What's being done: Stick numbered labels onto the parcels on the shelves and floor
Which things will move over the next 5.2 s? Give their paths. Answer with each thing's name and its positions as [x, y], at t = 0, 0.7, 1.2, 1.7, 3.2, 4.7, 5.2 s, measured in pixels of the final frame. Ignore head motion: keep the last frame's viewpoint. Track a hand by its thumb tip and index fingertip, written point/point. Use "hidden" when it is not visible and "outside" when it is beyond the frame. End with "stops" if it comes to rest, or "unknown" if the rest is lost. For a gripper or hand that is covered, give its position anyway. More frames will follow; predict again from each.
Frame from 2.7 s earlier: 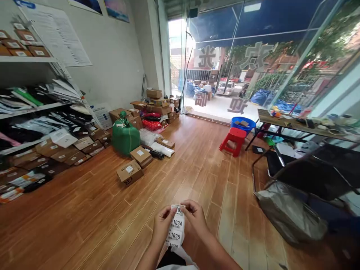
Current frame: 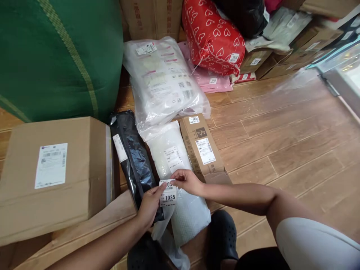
strip of numbered labels: [168, 197] [163, 202] [158, 217] hidden [143, 205] [96, 237] outside
long black plastic parcel: [135, 161] [135, 161] [135, 161] [135, 161] [147, 166] [140, 170] [140, 170]
left hand: [167, 183]/[170, 185] [165, 191]/[166, 188] [157, 200]/[159, 203] unknown
right hand: [168, 183]/[171, 181] [166, 181]/[167, 181] [166, 136]/[166, 133] [138, 177]/[137, 173] [113, 121]/[112, 120] [91, 222]/[99, 211] [68, 257]/[78, 248]

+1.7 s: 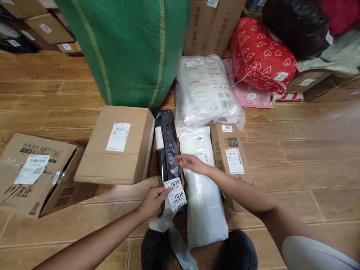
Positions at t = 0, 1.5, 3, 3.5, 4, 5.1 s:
strip of numbered labels: hidden [174, 188] [143, 196] [115, 221] [105, 209] [89, 209]
long black plastic parcel: [168, 150] [176, 160] [169, 162] stops
right hand: [180, 161]/[177, 159] [163, 115]/[162, 114] [144, 182]/[147, 178] [121, 204]/[125, 202] [110, 194]/[116, 192] [90, 209]/[97, 198]

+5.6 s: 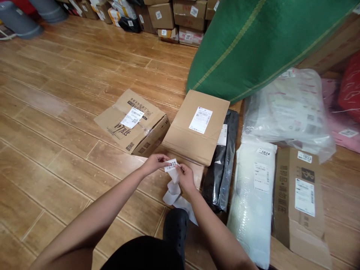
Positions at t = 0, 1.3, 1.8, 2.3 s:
strip of numbered labels: [173, 178] [174, 198] [188, 194] [234, 187]
label numbered 1037: [171, 164] hidden [153, 142] [153, 142]
left hand: [171, 165]/[171, 162] [155, 144]/[154, 147] [169, 155]/[162, 154] [209, 184]/[207, 187]
right hand: [176, 166]/[175, 170] [183, 185]/[186, 191] [202, 174]/[200, 178] [259, 158]/[253, 157]

